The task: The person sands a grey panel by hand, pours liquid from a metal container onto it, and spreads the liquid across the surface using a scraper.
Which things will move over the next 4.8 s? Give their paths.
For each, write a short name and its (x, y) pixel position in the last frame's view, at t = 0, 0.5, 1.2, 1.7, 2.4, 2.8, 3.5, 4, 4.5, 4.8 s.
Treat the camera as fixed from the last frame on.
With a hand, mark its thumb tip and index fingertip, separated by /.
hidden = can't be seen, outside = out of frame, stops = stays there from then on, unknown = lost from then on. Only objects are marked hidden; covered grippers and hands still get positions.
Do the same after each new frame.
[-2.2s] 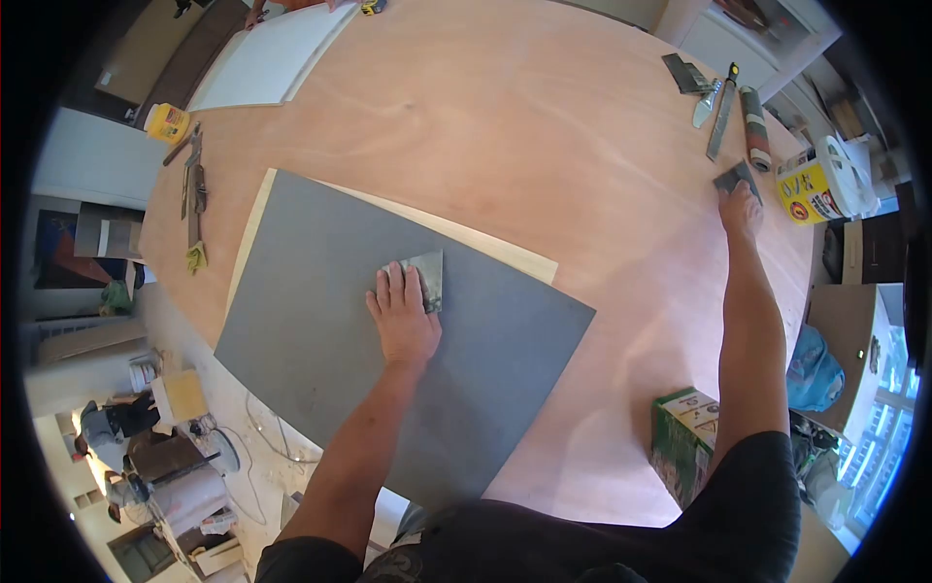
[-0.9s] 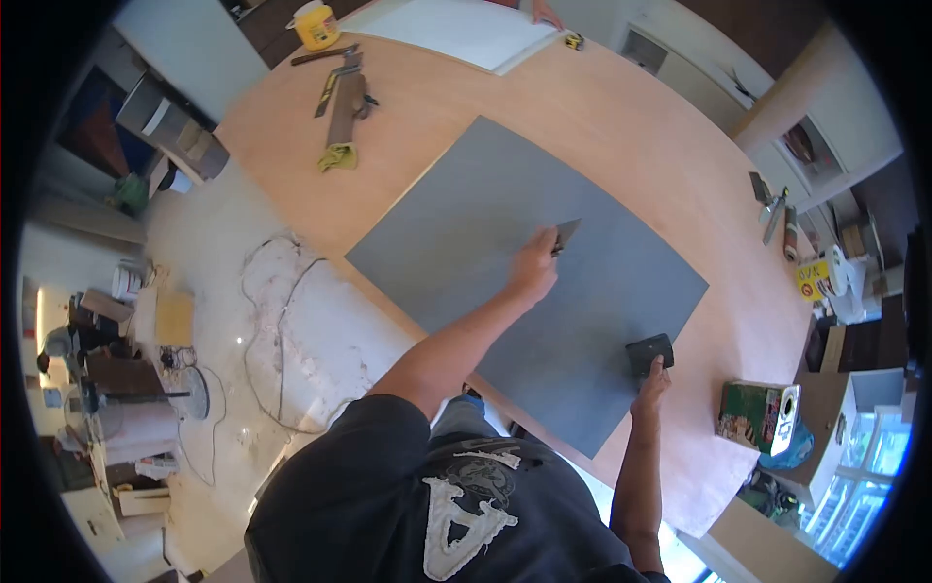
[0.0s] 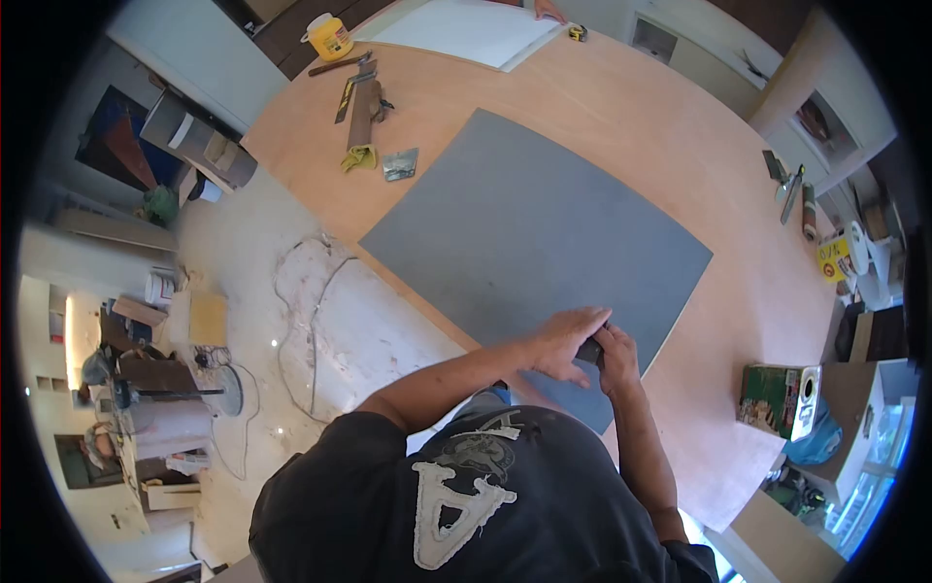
dark sandpaper piece: (590, 350) (503, 286) (423, 269) (425, 245) (526, 173) (487, 121) (557, 175) (604, 232) (503, 199) (430, 188)
left hand: (588, 368)/(607, 311) (505, 290)/(506, 256) (423, 286)/(425, 258) (431, 260)/(426, 231) (524, 169)/(517, 153) (501, 128)/(491, 112) (564, 178)/(567, 161) (606, 236)/(612, 217) (509, 205)/(508, 181) (439, 192)/(431, 175)
right hand: (597, 325)/(587, 325) (543, 304)/(576, 282) (538, 302)/(568, 273) (540, 290)/(575, 270) unknown

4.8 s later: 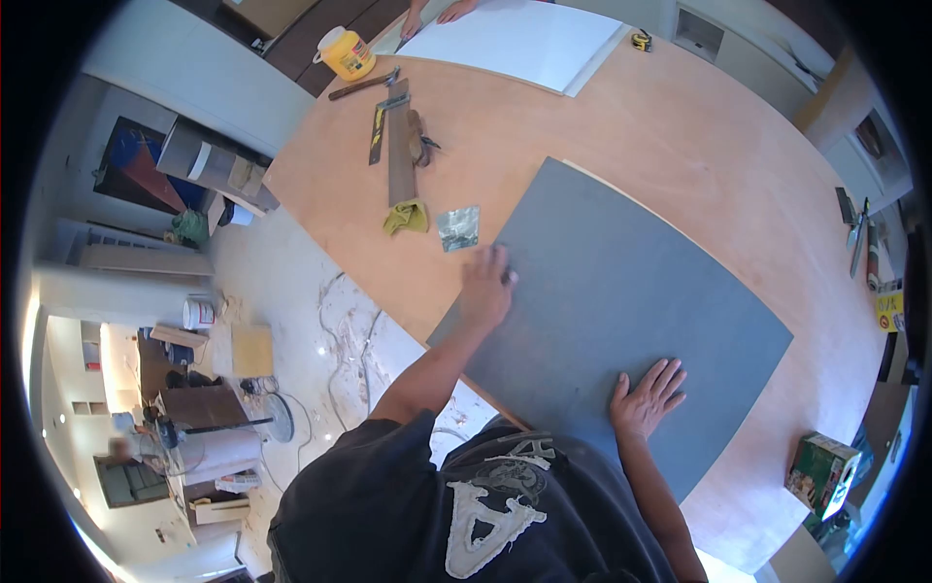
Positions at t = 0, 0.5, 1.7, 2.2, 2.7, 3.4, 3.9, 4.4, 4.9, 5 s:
grey rectangular panel: (612, 324) (612, 324) (612, 324) (616, 340) (581, 316) stops
dark sandpaper piece: (502, 271) (453, 326) (541, 255) (630, 272) (578, 238) (678, 258) (603, 209) (690, 344) (689, 333) (685, 364)
left hand: (514, 277)/(502, 253) (472, 342)/(455, 314) (553, 259)/(543, 236) (635, 290)/(639, 257) (591, 252)/(580, 222) (690, 261)/(676, 231) (615, 214)/(599, 188) (679, 368)/(702, 319) (646, 341)/(657, 312) (645, 343)/(657, 313)
right hand: (628, 378)/(670, 361) (627, 376)/(666, 361) (627, 375)/(667, 361) (619, 376)/(661, 361) (641, 380)/(683, 364) (645, 381)/(685, 364) (647, 382)/(687, 365) (661, 387)/(698, 379) (653, 337)/(686, 319) (647, 369)/(679, 352)

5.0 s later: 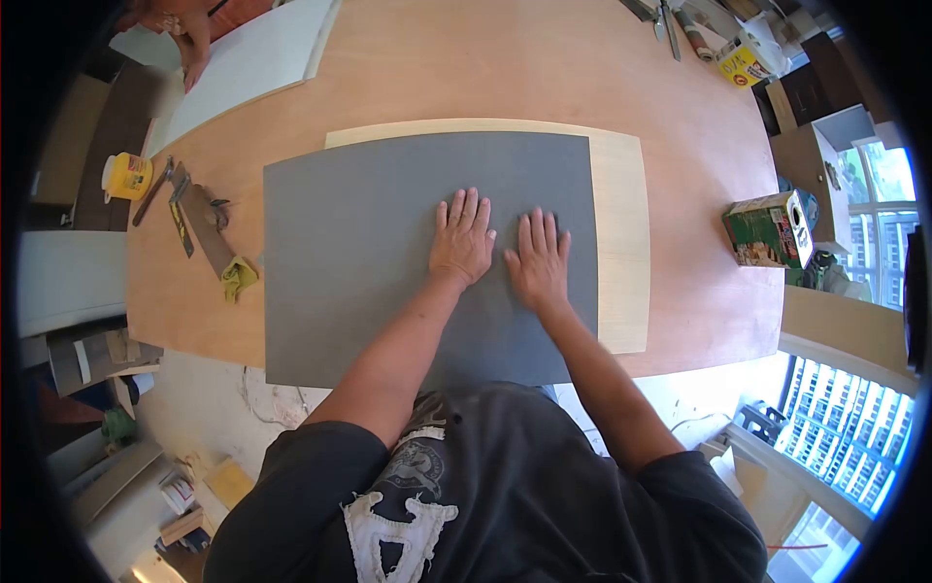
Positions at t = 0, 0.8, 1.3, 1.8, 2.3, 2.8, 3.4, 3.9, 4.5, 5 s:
grey rectangular panel: (431, 257) (431, 257) (431, 257) (436, 256) (445, 251) (445, 251) (476, 228) (474, 224) stops
dark sandpaper piece: (543, 224) (588, 230) (581, 233) (532, 257) (543, 132) (571, 145) (621, 222) (515, 274) (565, 281) (486, 298)
right hand: (509, 253)/(529, 218) (543, 249)/(573, 217) (533, 261)/(567, 224) (518, 302)/(521, 260) (507, 153)/(519, 123) (534, 162)/(555, 135) (588, 244)/(614, 213) (492, 331)/(505, 280) (532, 332)/(551, 283) (485, 356)/(478, 312)

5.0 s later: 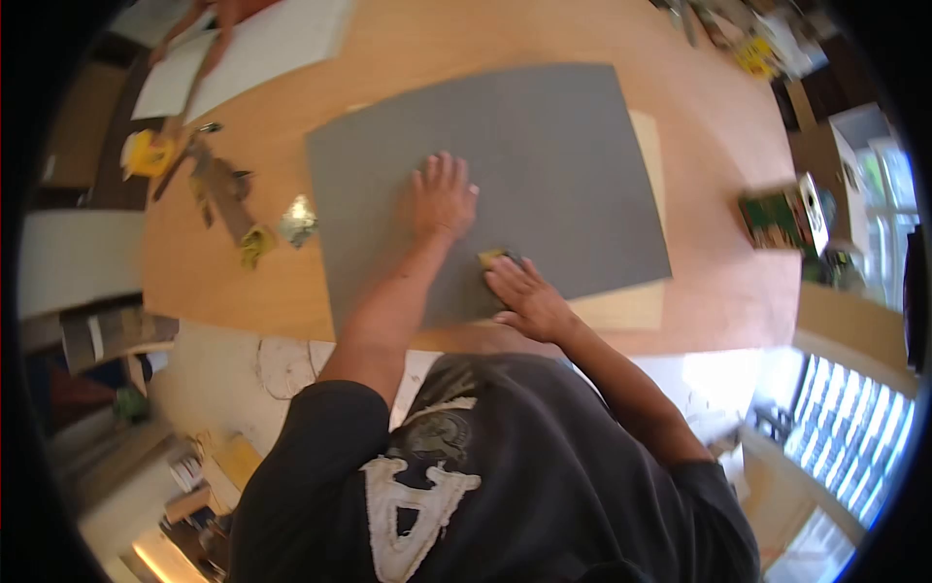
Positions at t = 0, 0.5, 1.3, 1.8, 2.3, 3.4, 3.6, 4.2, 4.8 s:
grey rectangular panel: (488, 189) (474, 187) (486, 197) (486, 197) (486, 197) (519, 224) stops
dark sandpaper piece: (501, 264) (546, 231) (419, 143) (384, 158) (304, 265) (277, 291) stops
left hand: (472, 189)/(458, 160) (534, 297)/(544, 262) (456, 137)/(423, 120) (430, 164)/(401, 143) (310, 265)/(295, 264) (367, 276)/(361, 285) (364, 281)/(355, 292) (587, 287)/(590, 244) (309, 242)/(279, 222)
right hand: (498, 319)/(492, 275) (580, 230)/(603, 199) (569, 256)/(599, 227) (568, 255)/(597, 225) (568, 266)/(595, 235) (471, 305)/(473, 261) (534, 268)/(544, 230) (601, 245)/(621, 218) (599, 242)/(620, 215)

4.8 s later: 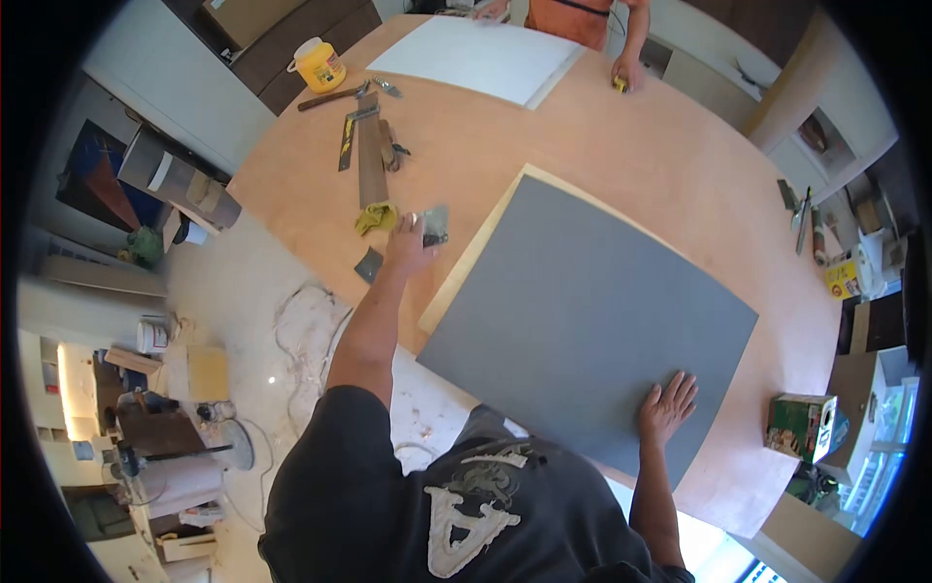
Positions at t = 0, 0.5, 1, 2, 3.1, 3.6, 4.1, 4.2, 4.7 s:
flat metal scraper: (433, 226) (437, 234) (437, 236) (585, 369) (585, 376) (580, 357) stops
green metal can: (799, 426) (799, 426) (799, 426) (799, 426) (799, 428) (795, 432) (795, 444) (791, 441) (751, 397)
left hand: (432, 250)/(417, 216) (440, 260)/(428, 235) (439, 254)/(416, 222) (560, 389)/(558, 386) (584, 375)/(583, 376) (580, 356)/(577, 357) (573, 358)/(572, 357) (572, 358)/(571, 357) (571, 366)/(578, 362)
right hand: (659, 386)/(685, 373) (657, 387)/(683, 375) (657, 387)/(683, 376) (602, 370)/(596, 379) (799, 448)/(819, 454) (794, 444)/(811, 460) (804, 457)/(827, 448) (797, 460)/(825, 446) (753, 425)/(800, 378)

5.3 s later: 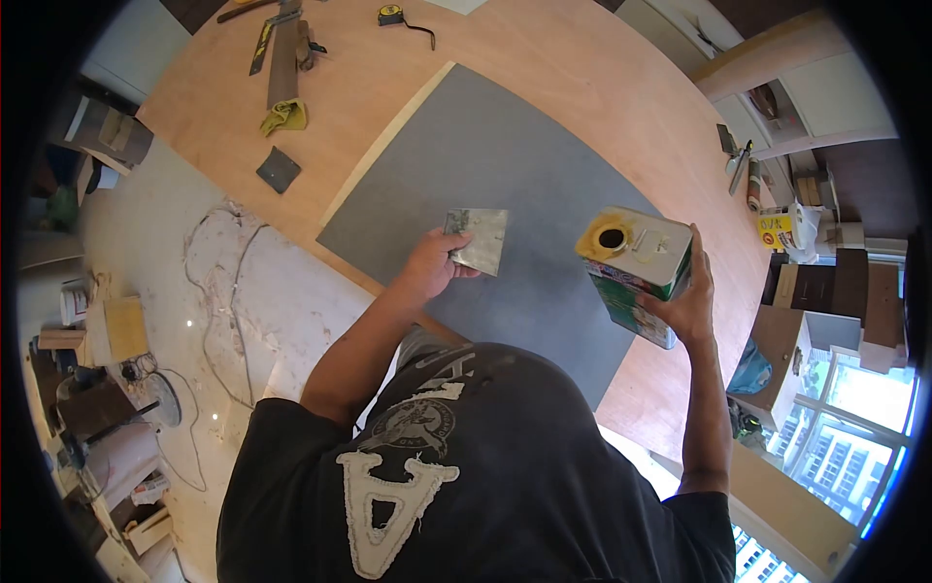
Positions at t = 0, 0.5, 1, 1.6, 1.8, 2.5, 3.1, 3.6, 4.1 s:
flat metal scraper: (478, 239) (461, 233) (464, 226) (521, 204) (548, 204) (557, 210) (558, 213) (512, 233) (500, 237)
green metal can: (635, 271) (614, 273) (608, 271) (610, 270) (610, 269) (616, 273) (617, 278) (639, 277) (681, 258)
left hand: (468, 232)/(476, 227) (451, 227)/(457, 222) (458, 218)/(460, 219) (515, 192)/(518, 196) (543, 193)/(542, 197) (557, 198)/(553, 203) (558, 200)/(556, 205) (512, 225)/(508, 229) (498, 227)/(494, 235)
right hand: (646, 297)/(695, 224) (632, 297)/(666, 211) (622, 296)/(656, 212) (623, 298)/(655, 214) (624, 298)/(657, 215) (627, 303)/(669, 223) (628, 307)/(671, 227) (645, 303)/(705, 243) (686, 267)/(733, 234)

